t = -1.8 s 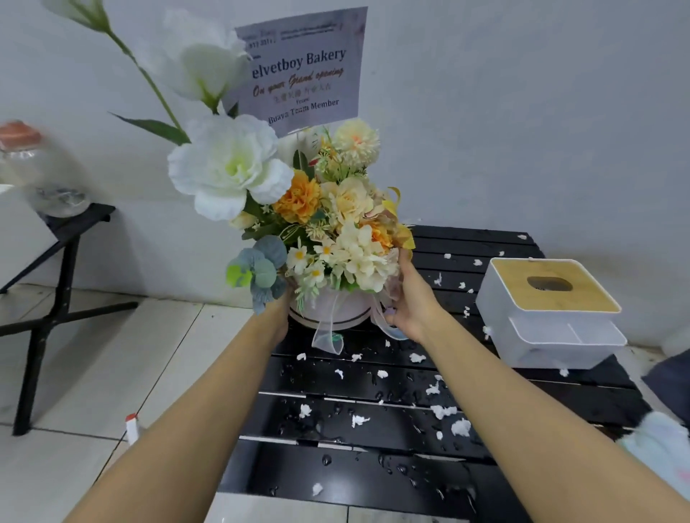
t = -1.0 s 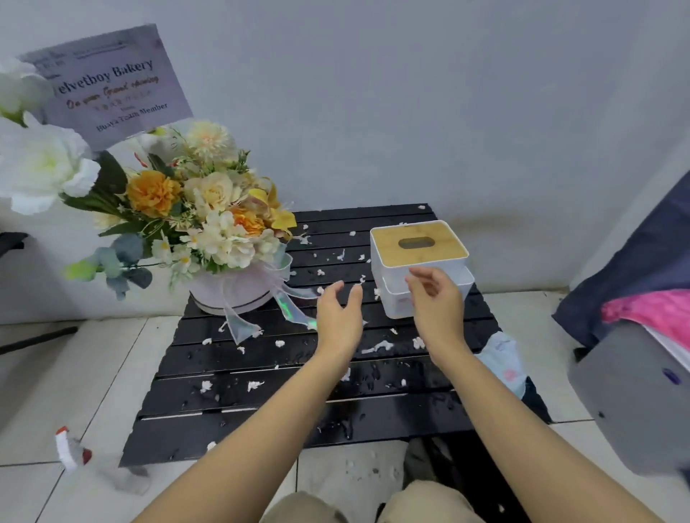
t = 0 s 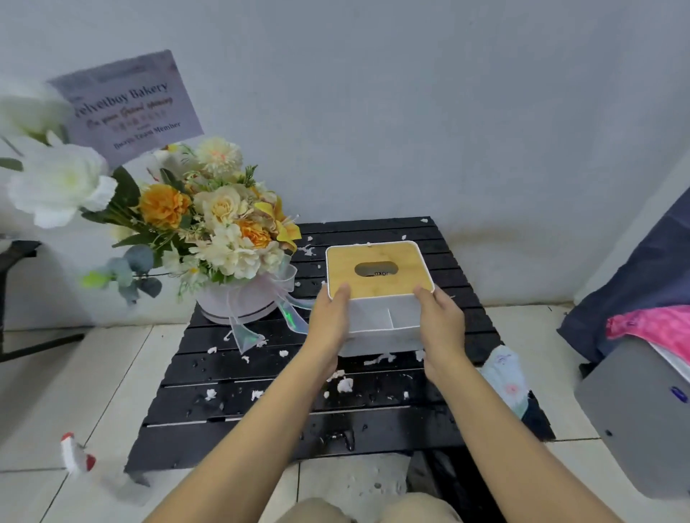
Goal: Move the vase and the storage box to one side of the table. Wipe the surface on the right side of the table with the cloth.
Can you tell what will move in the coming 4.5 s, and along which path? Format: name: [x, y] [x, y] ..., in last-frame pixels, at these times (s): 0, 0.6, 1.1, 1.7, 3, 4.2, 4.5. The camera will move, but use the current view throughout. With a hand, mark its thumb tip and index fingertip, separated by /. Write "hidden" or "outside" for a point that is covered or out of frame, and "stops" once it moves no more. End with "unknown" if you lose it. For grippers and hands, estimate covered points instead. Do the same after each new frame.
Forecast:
white storage box with wooden lid: [378, 293] [225, 375] [225, 374] [227, 374] [261, 334] hidden hidden
light blue-green cloth: [506, 380] [506, 380] [506, 380] [506, 380] [428, 295] [394, 217] [415, 204]
left hand: [346, 284]/[352, 285] [169, 373]/[186, 368] [161, 374]/[179, 360] [166, 373]/[164, 354] [432, 287]/[428, 285] [382, 224]/[383, 218] [401, 210]/[409, 201]
right hand: [419, 288]/[407, 288] [256, 370]/[259, 360] [225, 320]/[230, 307] [257, 304]/[253, 311] [480, 282]/[481, 277] [458, 265]/[456, 252] [459, 265]/[456, 251]

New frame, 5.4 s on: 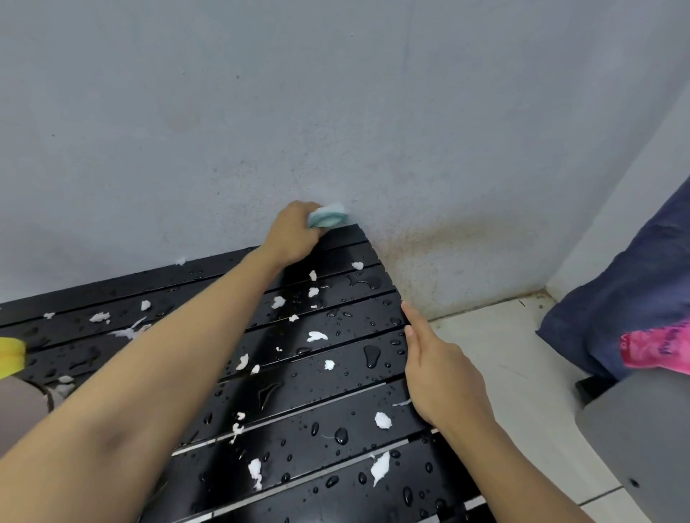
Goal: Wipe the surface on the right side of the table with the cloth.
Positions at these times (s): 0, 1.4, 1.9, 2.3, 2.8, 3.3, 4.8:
light blue-green cloth: [326, 217] [323, 270] [322, 251] [319, 239] [327, 239] [345, 264] [329, 276]
left hand: [323, 232]/[323, 230] [338, 275]/[339, 275] [313, 265]/[325, 253] [313, 236]/[308, 231] [326, 241]/[317, 230] [339, 267]/[339, 249] [330, 268]/[338, 258]
right hand: [412, 325]/[404, 294] [409, 324]/[401, 294] [409, 324]/[401, 293] [410, 324]/[401, 294] [411, 323]/[401, 293] [409, 323]/[400, 293] [441, 376]/[429, 338]

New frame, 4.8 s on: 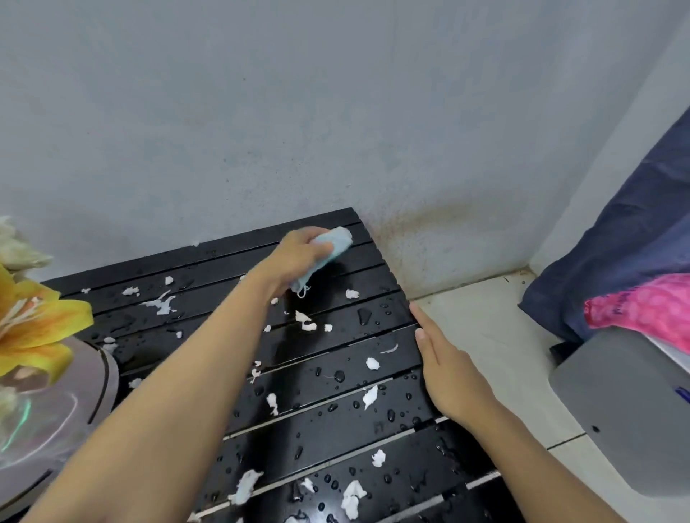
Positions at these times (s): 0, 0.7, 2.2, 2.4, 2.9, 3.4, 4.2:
light blue-green cloth: [327, 248] [340, 257] [350, 258] [369, 276] [387, 328] [422, 366] [377, 309]
left hand: [327, 244]/[334, 236] [332, 263]/[332, 246] [341, 262]/[342, 242] [357, 281]/[360, 261] [394, 329]/[410, 319] [414, 368]/[429, 345] [367, 315]/[371, 291]
right hand: [420, 328]/[410, 299] [421, 324]/[410, 297] [423, 322]/[411, 297] [423, 321]/[410, 297] [453, 391]/[443, 351] [456, 384]/[446, 356] [462, 383]/[444, 354]

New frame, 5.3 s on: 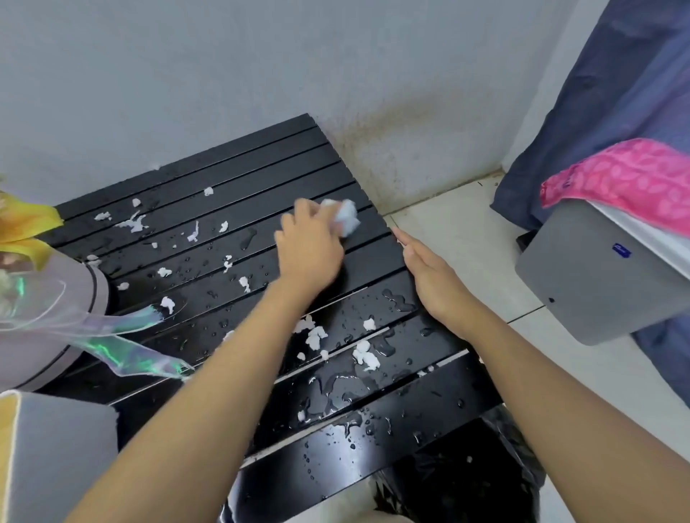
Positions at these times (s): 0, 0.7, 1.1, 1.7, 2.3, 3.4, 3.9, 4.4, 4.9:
light blue-green cloth: [342, 217] [311, 253] [381, 304] [374, 296] [366, 298] [363, 351] [343, 276] [323, 321] [367, 318]
left hand: [330, 227]/[333, 204] [302, 262]/[310, 243] [376, 320]/[395, 313] [371, 313]/[374, 290] [365, 315]/[361, 285] [346, 313]/[343, 301] [359, 299]/[347, 267] [331, 347]/[329, 318] [373, 338]/[369, 307]
right hand: [407, 246]/[393, 228] [457, 327]/[443, 296] [455, 328]/[442, 295] [457, 327]/[442, 295] [459, 325]/[443, 293] stops

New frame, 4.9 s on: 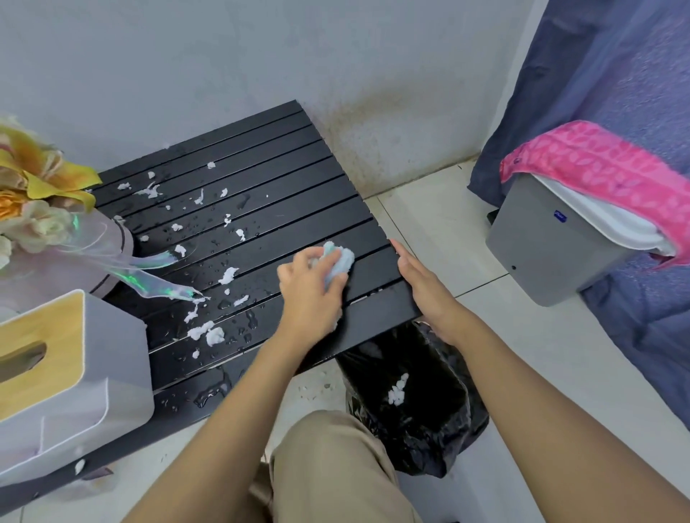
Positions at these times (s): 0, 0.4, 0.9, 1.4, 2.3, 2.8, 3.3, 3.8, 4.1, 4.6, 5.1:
light blue-green cloth: [337, 261] [377, 284] [364, 287] [350, 322] [264, 213] [250, 149] [208, 150] [228, 138] [177, 143] [206, 131] [205, 135]
left hand: [336, 267]/[336, 247] [369, 294]/[384, 274] [357, 298]/[369, 278] [351, 311]/[361, 291] [230, 159]/[227, 155] [254, 159]/[258, 148] [212, 157]/[206, 147] [230, 147]/[232, 134] [180, 149]/[170, 141] [214, 135]/[204, 126] [212, 142]/[215, 134]
right hand: [398, 254]/[388, 236] [398, 254]/[388, 237] [400, 254]/[390, 237] [398, 253]/[389, 234] [299, 154]/[299, 164] [305, 157]/[306, 144] stops

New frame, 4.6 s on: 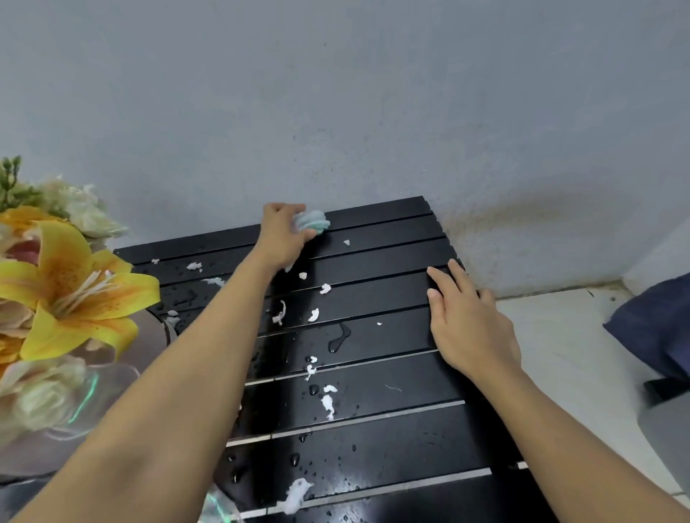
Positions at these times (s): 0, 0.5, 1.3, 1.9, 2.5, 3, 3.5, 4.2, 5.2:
light blue-green cloth: [309, 223] [311, 240] [306, 231] [310, 223] [313, 250] [312, 303] [356, 422] [361, 427] outside
left hand: [317, 227]/[306, 211] [316, 244]/[321, 233] [305, 240]/[298, 228] [320, 222]/[325, 217] [316, 253]/[318, 233] [318, 300]/[329, 277] [358, 409]/[376, 374] [350, 423]/[352, 384] outside
right hand: [437, 287]/[433, 263] [436, 288]/[433, 265] [436, 286]/[433, 263] [436, 287]/[432, 265] [437, 287]/[431, 269] [471, 357]/[465, 326] [481, 396]/[482, 354] [484, 400]/[484, 359] outside

